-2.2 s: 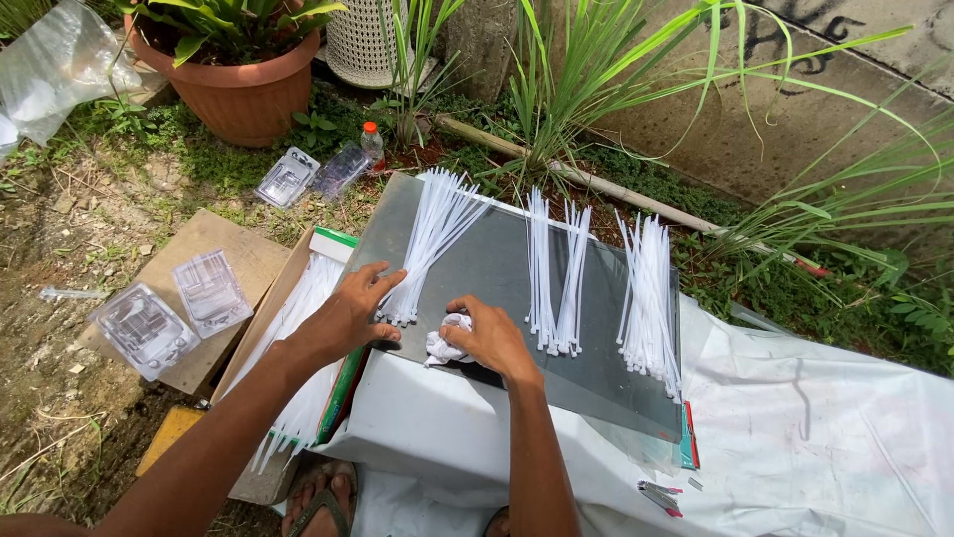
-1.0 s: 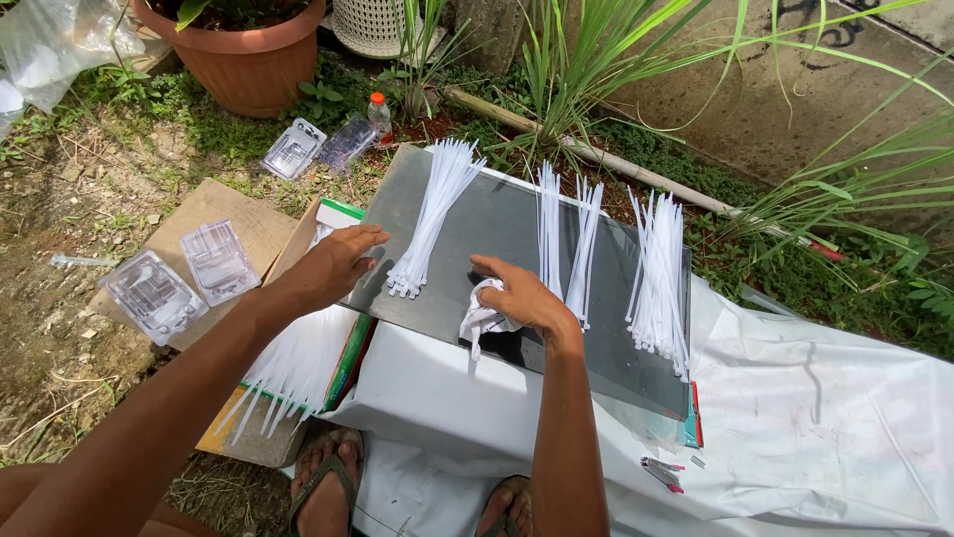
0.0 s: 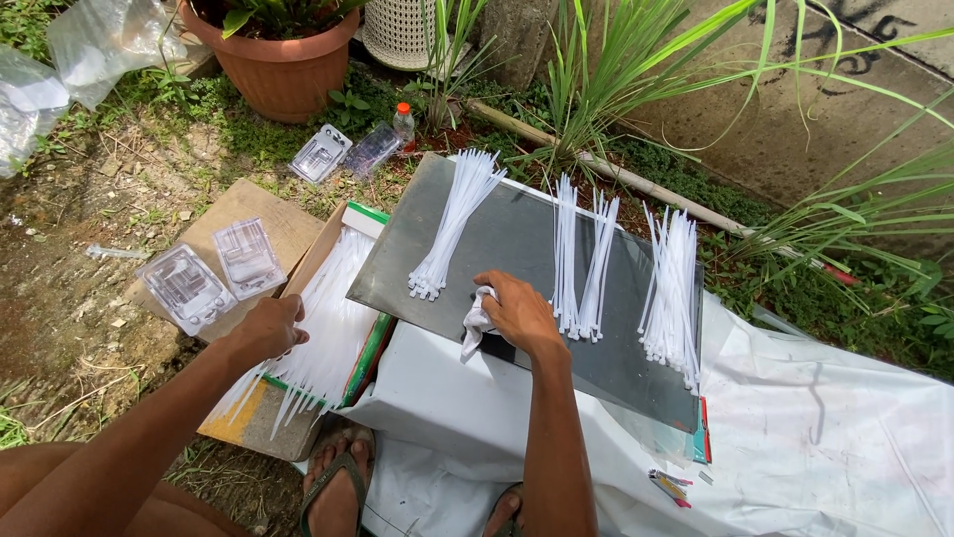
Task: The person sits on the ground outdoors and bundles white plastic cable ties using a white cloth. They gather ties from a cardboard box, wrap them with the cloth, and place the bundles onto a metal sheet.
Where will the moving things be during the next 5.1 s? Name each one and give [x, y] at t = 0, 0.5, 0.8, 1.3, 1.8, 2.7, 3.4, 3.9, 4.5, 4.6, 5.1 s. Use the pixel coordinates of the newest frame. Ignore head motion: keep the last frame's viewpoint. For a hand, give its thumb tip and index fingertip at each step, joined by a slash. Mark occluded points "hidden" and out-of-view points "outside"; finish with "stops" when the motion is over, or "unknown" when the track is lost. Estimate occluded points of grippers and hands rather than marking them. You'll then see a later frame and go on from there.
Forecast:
white cloth: [479, 316] [473, 297] [495, 277] [450, 276] [462, 294] [426, 320] [431, 352] [444, 344] [588, 280] [516, 271] [409, 284]
white cable tie: hidden [325, 298] [318, 224] [430, 334] [475, 338] [482, 393] [428, 390] [439, 386] [409, 135] [464, 100] [502, 237]
left hand: [305, 338]/[301, 325] [285, 293]/[286, 302] [291, 241]/[311, 241] [424, 345]/[434, 339] [444, 344]/[427, 344] [417, 306]/[418, 298] [425, 319]/[431, 317] [393, 310]/[412, 305] [287, 208]/[283, 206] [346, 224]/[345, 225] [408, 302]/[407, 304]
right hand: [490, 300]/[477, 283] [489, 284]/[476, 271] [510, 253]/[497, 251] [476, 239]/[457, 251] [484, 242]/[461, 267] [424, 314]/[428, 285] [430, 326]/[436, 329] [439, 328]/[447, 332] [618, 265]/[602, 254] [543, 251]/[518, 247] [422, 282]/[409, 274]

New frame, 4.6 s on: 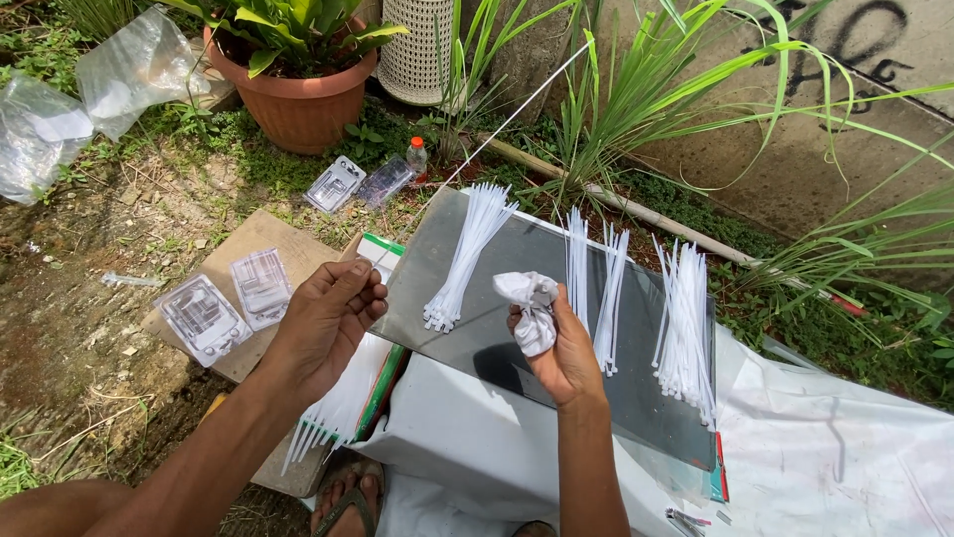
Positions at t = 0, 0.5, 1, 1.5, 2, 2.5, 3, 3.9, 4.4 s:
white cloth: [529, 309] [425, 323] [411, 333] [423, 332] [511, 298] [657, 272] [431, 304] [437, 321] [437, 329]
white cable tie: [480, 149] [515, 276] [329, 396] [470, 263] [514, 300] [498, 300] [518, 238] [496, 253] [473, 251]
left hand: [366, 267]/[364, 268] [424, 341]/[422, 343] [425, 345]/[424, 340] [433, 355]/[428, 363] [439, 374]/[428, 380] [373, 322]/[370, 328] [416, 323]/[412, 323] [430, 332]/[428, 332] [435, 338]/[428, 344]
right hand: [556, 288]/[531, 285] [439, 322]/[424, 313] [426, 346]/[421, 325] [441, 329]/[435, 328] [534, 283]/[524, 281] [693, 285]/[681, 269] [447, 312]/[444, 304] [441, 323]/[439, 321] [441, 323]/[437, 322]

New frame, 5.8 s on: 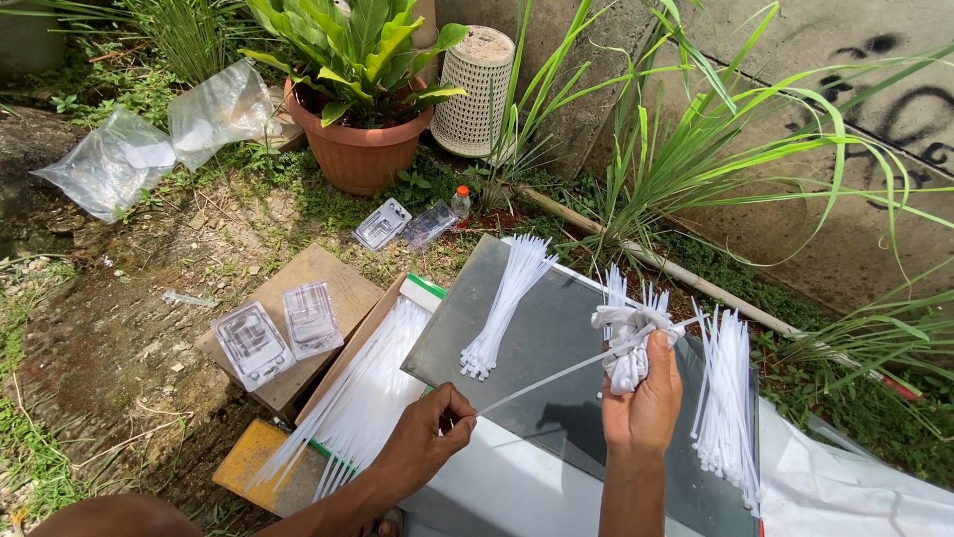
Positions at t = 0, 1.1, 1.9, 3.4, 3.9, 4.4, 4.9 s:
white cloth: [632, 340] [486, 347] [486, 367] [517, 356] [738, 351] [464, 363] [486, 366]
white cable tie: [589, 362] [576, 287] [630, 320] [582, 305] [544, 318] [565, 273] [593, 288]
left hand: [471, 420]/[468, 427] [474, 365]/[478, 366] [479, 380]/[479, 378] [475, 401]/[470, 400] [426, 364]/[423, 369] [460, 377]/[462, 378] [474, 383]/[466, 388]
right hand: [659, 335]/[653, 320] [497, 368]/[479, 357] [510, 385]/[488, 355] [533, 344]/[528, 344] [771, 368]/[754, 347] [473, 364]/[472, 350] [504, 351]/[493, 352]

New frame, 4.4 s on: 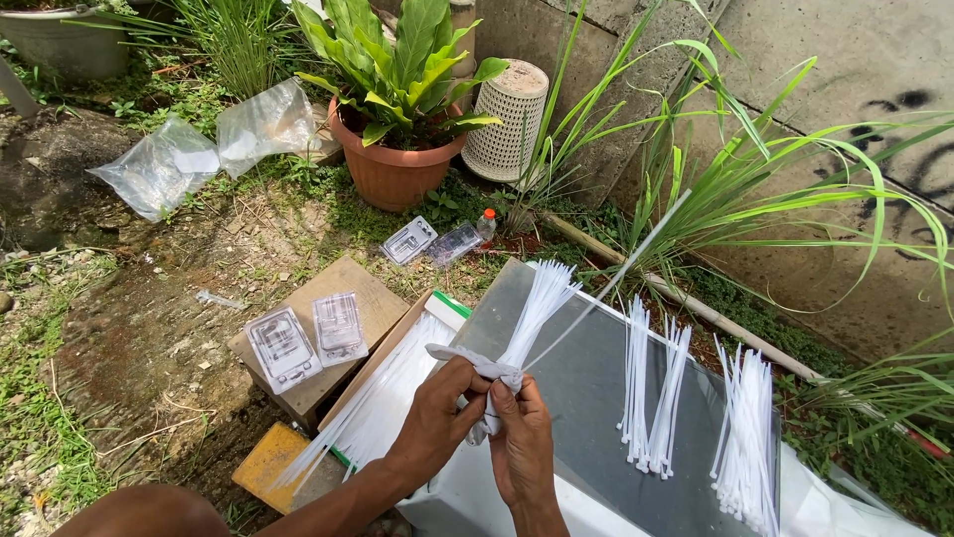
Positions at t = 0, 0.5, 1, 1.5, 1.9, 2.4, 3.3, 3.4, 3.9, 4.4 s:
white cloth: [487, 383] [510, 388] [703, 379] [538, 378] [538, 386] [762, 401] [559, 400] [550, 404] [544, 413] [515, 429]
white cable tie: [593, 303] [620, 319] [593, 379] [518, 319] [593, 337] [550, 303] [520, 316] stops
left hand: [484, 397]/[487, 399] [497, 404]/[490, 409] [467, 398]/[458, 401] [495, 373]/[495, 371] [502, 422]/[501, 423] [468, 393]/[465, 394] [492, 358]/[491, 361] [493, 357]/[491, 359] [488, 388]/[498, 368] [500, 357]/[497, 341]
right hand: [497, 385]/[496, 372] [529, 375]/[517, 375] [749, 377]/[739, 366] [569, 367]/[550, 352] [560, 366]/[549, 366] [813, 405]/[791, 385] [569, 387]/[570, 391] [559, 390]/[562, 396] [553, 399]/[554, 401] [522, 420]/[531, 373]

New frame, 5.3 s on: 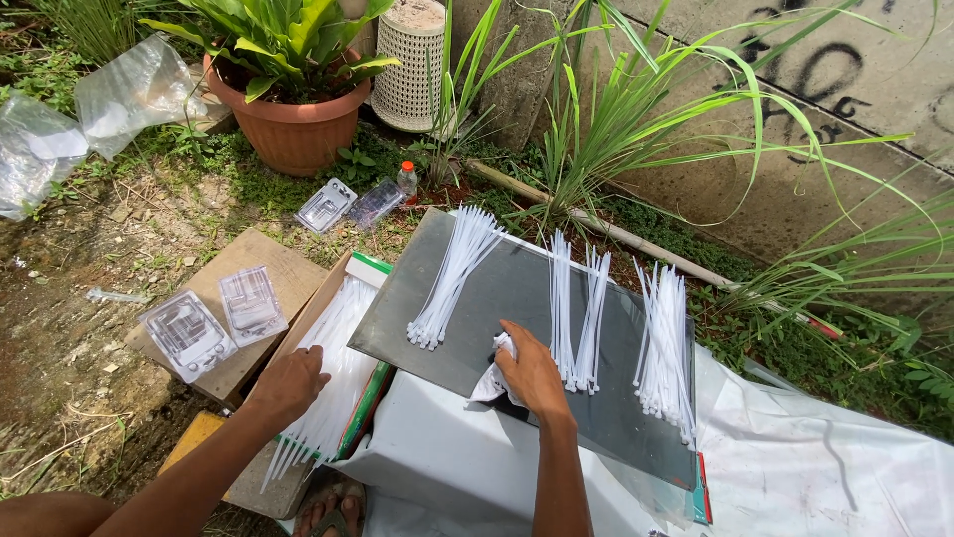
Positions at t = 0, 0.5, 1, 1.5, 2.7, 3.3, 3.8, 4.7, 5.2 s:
white cloth: [496, 373] [503, 361] [513, 332] [511, 323] [514, 297] [435, 372] [469, 382] [534, 288] [406, 337]
white cable tie: hidden hidden [293, 352] [359, 273] [481, 372] [455, 358] [431, 346] [339, 193] [415, 229]
left hand: [323, 376]/[316, 367] [307, 388]/[302, 375] [279, 371]/[284, 372] [343, 315]/[345, 322] [448, 454]/[436, 451] [415, 335]/[420, 324] [404, 340]/[395, 349] [304, 262]/[298, 261] [399, 350]/[393, 359]
right hand: [503, 354]/[502, 321] [509, 339]/[505, 314] [533, 309]/[538, 293] [552, 328]/[519, 309] [523, 264]/[511, 270] [419, 337]/[438, 347] [450, 351]/[460, 358] [577, 286]/[538, 260] [403, 322]/[391, 314]

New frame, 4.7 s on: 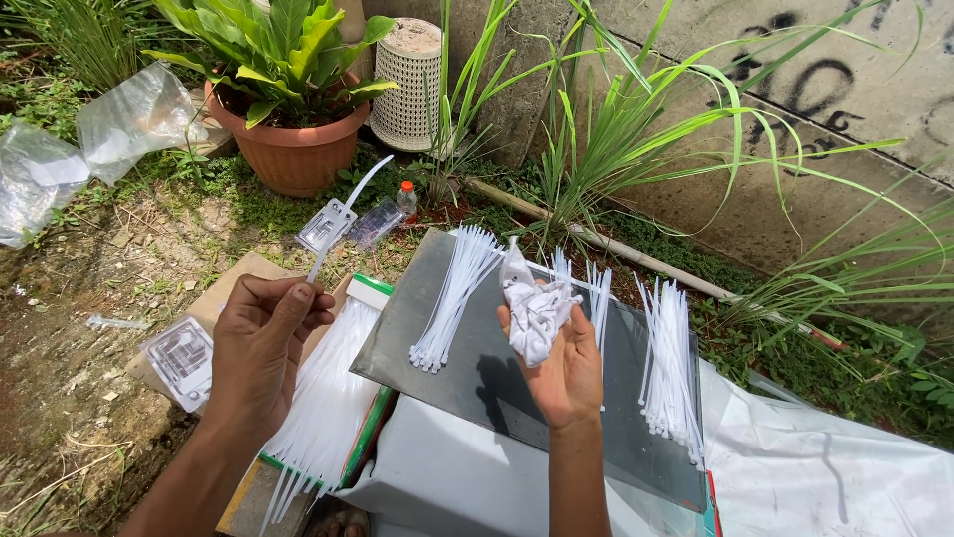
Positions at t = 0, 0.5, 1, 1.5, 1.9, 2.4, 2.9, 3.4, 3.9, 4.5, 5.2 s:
white cloth: [535, 309] [408, 363] [487, 338] [650, 295] [405, 363] [407, 371] [604, 310] [513, 332] [473, 354] [471, 355] [483, 358]
white cable tie: [340, 221] [415, 253] [503, 301] [416, 283] [424, 265] [483, 263] [514, 352] [427, 285] [444, 281] [438, 282] [430, 289]
left hand: [306, 290]/[300, 289] [402, 374]/[395, 384] [429, 420]/[421, 425] [391, 381]/[390, 387] [406, 373]/[408, 372] [406, 391]/[398, 399] [413, 404]/[411, 406] [398, 339]/[402, 338] [409, 344]/[410, 346] [410, 343]/[413, 342] [408, 366]/[418, 349]
right hand: [578, 306]/[539, 280] [405, 348]/[393, 339] [496, 310]/[483, 314] [686, 315]/[665, 286] [423, 359]/[422, 316] [416, 359]/[410, 353] [628, 305]/[627, 286] [525, 331]/[528, 311] [473, 372]/[483, 342] [473, 369]/[482, 344] [454, 375]/[461, 339]

